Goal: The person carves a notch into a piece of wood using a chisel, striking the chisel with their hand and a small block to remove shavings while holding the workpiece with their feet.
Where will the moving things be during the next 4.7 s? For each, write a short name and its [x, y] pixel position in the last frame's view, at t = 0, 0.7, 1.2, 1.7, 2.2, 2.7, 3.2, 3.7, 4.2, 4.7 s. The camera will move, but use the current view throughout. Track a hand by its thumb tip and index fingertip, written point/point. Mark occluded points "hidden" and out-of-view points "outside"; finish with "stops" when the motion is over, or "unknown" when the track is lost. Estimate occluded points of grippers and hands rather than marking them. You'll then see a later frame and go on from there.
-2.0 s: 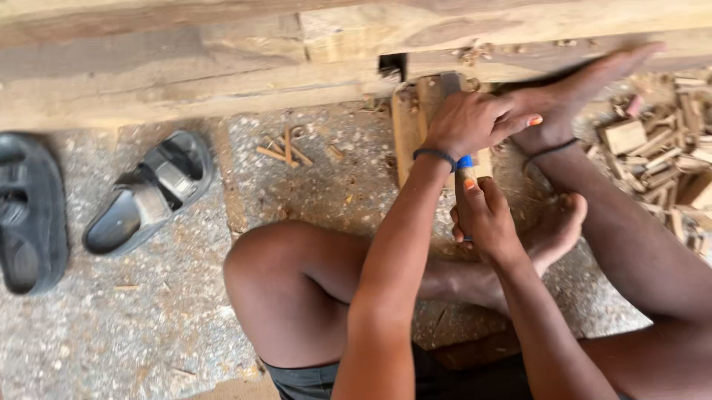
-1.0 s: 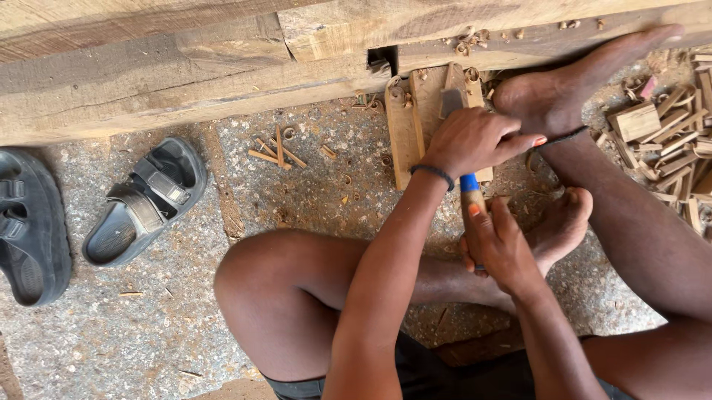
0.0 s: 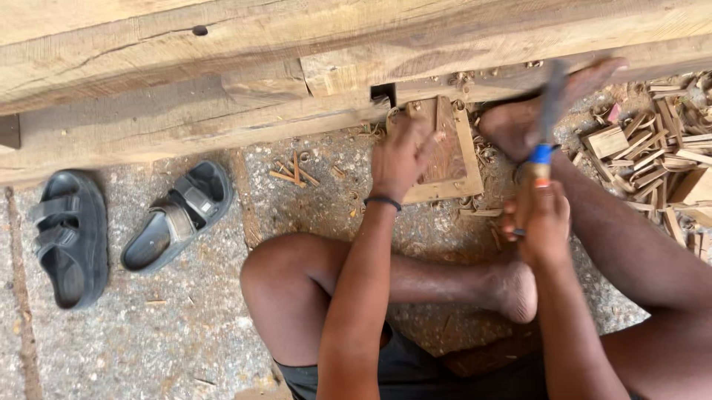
chisel with wooden handle and blue collar: [542, 153] [517, 173] [489, 198] [463, 213] [467, 201] [460, 197] [450, 160] [469, 160] [498, 185] [510, 215]
left hand: [441, 141]/[431, 134] [429, 141]/[418, 128] [443, 135]/[420, 107] [525, 189]/[510, 172] [522, 162]/[497, 168] [519, 159]/[480, 166] [509, 133]/[473, 135] [483, 143]/[466, 141] [443, 148]/[432, 120] [433, 140]/[416, 130]
right hand: [539, 185]/[526, 188] [522, 196]/[517, 202] [512, 221]/[501, 201] [486, 229]/[473, 212] [489, 221]/[476, 205] [478, 210]/[466, 198] [466, 180]/[459, 171] [481, 176]/[473, 161] [510, 211]/[505, 196] [532, 243]/[526, 225]

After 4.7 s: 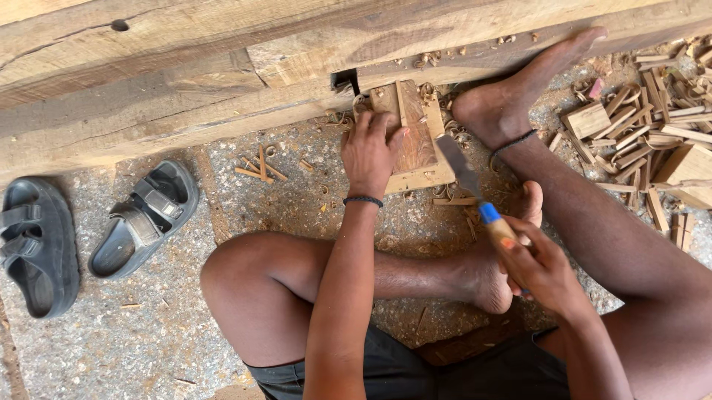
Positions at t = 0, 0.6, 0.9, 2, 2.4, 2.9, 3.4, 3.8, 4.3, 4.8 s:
chisel with wooden handle and blue collar: [488, 212] [449, 210] [442, 206] [428, 173] [431, 163] [486, 134] [565, 176] [555, 174] [644, 175] outside
thin wooden strip: [400, 103] [398, 102] [398, 102] [398, 102] [398, 102] [398, 102] [403, 116] [249, 124] [232, 134] [274, 157]
left hand: [408, 131]/[391, 121] [493, 182]/[487, 140] [491, 181]/[484, 138] [469, 115]/[468, 110] [468, 104]/[466, 104] [398, 121]/[378, 109] [388, 119]/[376, 121] [245, 141]/[238, 147] [234, 132]/[233, 139] [528, 141]/[517, 137]
right hand: [510, 242]/[506, 221] [464, 231]/[457, 217] [455, 226]/[449, 217] [430, 192]/[429, 188] [434, 176]/[428, 175] [508, 165]/[481, 171] [572, 205]/[556, 203] [556, 199]/[545, 199] [628, 203]/[623, 204] outside

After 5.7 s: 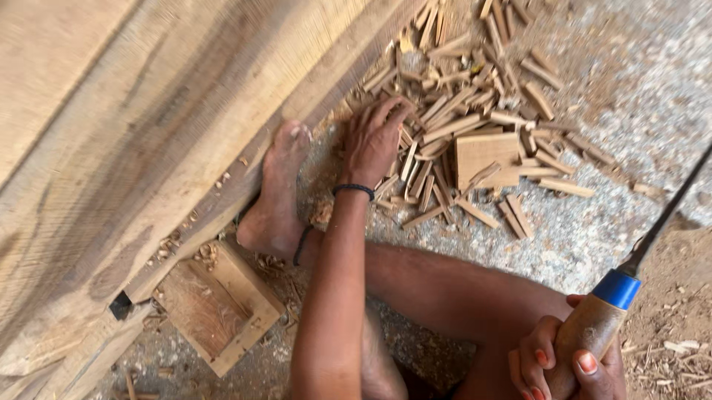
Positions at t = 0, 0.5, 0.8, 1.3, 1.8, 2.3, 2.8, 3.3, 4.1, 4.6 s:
chisel with wooden handle and blue collar: [617, 289] [611, 287] [618, 288] [607, 280] [568, 264] [456, 284] [421, 297] [356, 317] [365, 307] [349, 318]
thin wooden strip: hidden [389, 134] [389, 134] [388, 131] [243, 272] [159, 350] [181, 327] [234, 335] [163, 308] [163, 304]
left hand: [403, 125]/[413, 107] [382, 158]/[364, 130] [414, 143]/[375, 101] [401, 156]/[379, 105] [253, 261]/[237, 257] [166, 341]/[147, 343] [188, 336]/[179, 343] [237, 340]/[233, 345] [184, 305]/[165, 306] [171, 309]/[166, 317]
right hand: [590, 355]/[578, 294] [593, 356]/[572, 296] [591, 349]/[574, 295] [580, 342]/[567, 296] [541, 318]/[546, 293] [449, 326]/[454, 314] [413, 339]/[419, 320] [369, 365]/[376, 338] [376, 356]/[384, 330] [358, 367]/[366, 339]

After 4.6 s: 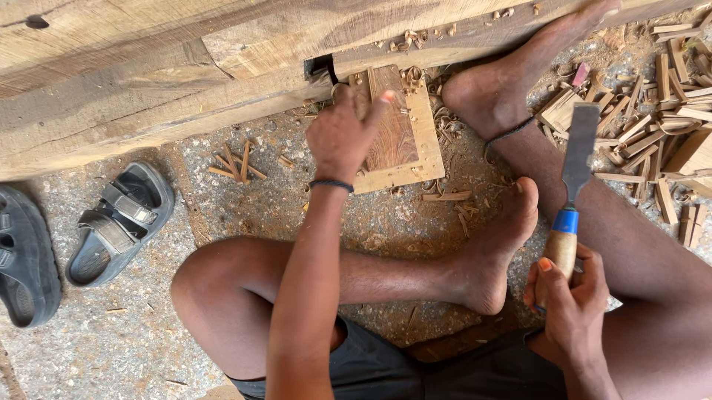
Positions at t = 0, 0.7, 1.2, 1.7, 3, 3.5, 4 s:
chisel with wooden handle and blue collar: [566, 219] [420, 221] [416, 220] [411, 213] [524, 148] [485, 182] [470, 191]
left hand: [380, 96]/[352, 101] [482, 193]/[453, 186] [477, 186]/[452, 184] [469, 169]/[444, 175] [394, 115]/[372, 107] [381, 120]/[357, 87] [386, 116]/[359, 96]
right hand: [544, 260]/[556, 246] [433, 255]/[433, 221] [432, 251]/[428, 218] [425, 243]/[421, 211] [536, 183]/[530, 149] [489, 213]/[487, 185] [474, 226]/[481, 196]

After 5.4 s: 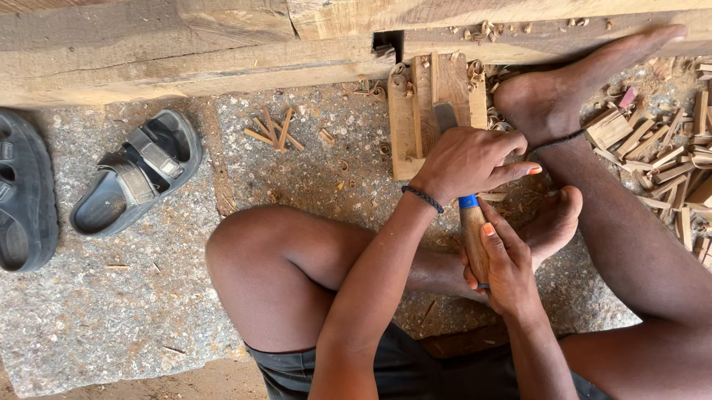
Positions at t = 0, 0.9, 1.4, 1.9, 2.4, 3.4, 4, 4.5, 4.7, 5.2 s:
chisel with wooden handle and blue collar: [467, 200] [449, 185] [443, 161] [439, 137] [474, 170] [438, 143] [569, 150] [488, 192] [486, 194] [507, 187]
left hand: [534, 168]/[513, 152] [509, 150]/[487, 148] [508, 130]/[474, 129] [507, 99]/[473, 96] [540, 132]/[509, 135] [506, 101]/[477, 102] [449, 110]/[433, 74] [437, 107]/[426, 75] [430, 109]/[415, 83] [430, 102]/[413, 71]
right hand: [488, 225]/[479, 200] [462, 213]/[454, 188] [454, 185]/[450, 165] [445, 159]/[442, 142] [486, 197]/[481, 172] [443, 168]/[442, 147] [573, 185]/[562, 160] [499, 223]/[493, 202] [494, 222]/[488, 203] [514, 218]/[513, 197]

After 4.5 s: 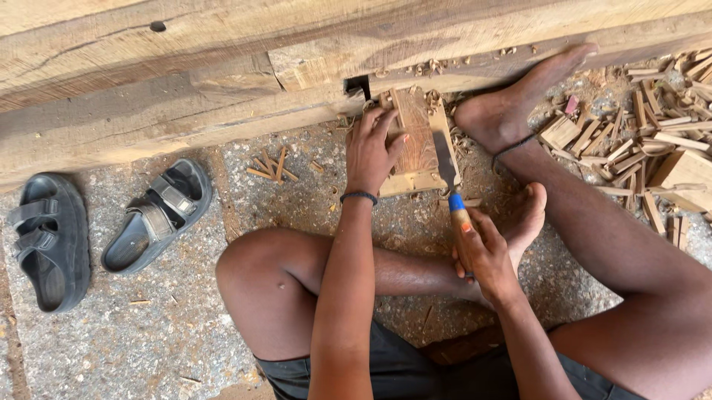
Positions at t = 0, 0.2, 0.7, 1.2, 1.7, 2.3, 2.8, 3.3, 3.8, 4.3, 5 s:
chisel with wooden handle and blue collar: [456, 202] [454, 204] [471, 196] [444, 206] [433, 207] [422, 192] [417, 161] [447, 196] [439, 205] [436, 203] [430, 197]
left hand: [405, 138]/[393, 113] [400, 140]/[386, 120] [400, 134]/[382, 112] [500, 189]/[493, 159] [479, 177]/[465, 170] [469, 145]/[457, 150] [467, 108]/[446, 114] [498, 166]/[468, 170] [481, 169]/[462, 172] [479, 166]/[458, 173] [474, 155]/[458, 160]
right hand: [467, 227]/[463, 211] [463, 226]/[459, 213] [479, 221]/[480, 205] [457, 226]/[452, 212] [445, 225]/[440, 211] [433, 208]/[426, 198] [419, 177]/[421, 168] [458, 217]/[450, 214] [454, 225]/[446, 224] [452, 223]/[443, 224] [441, 218]/[436, 220]

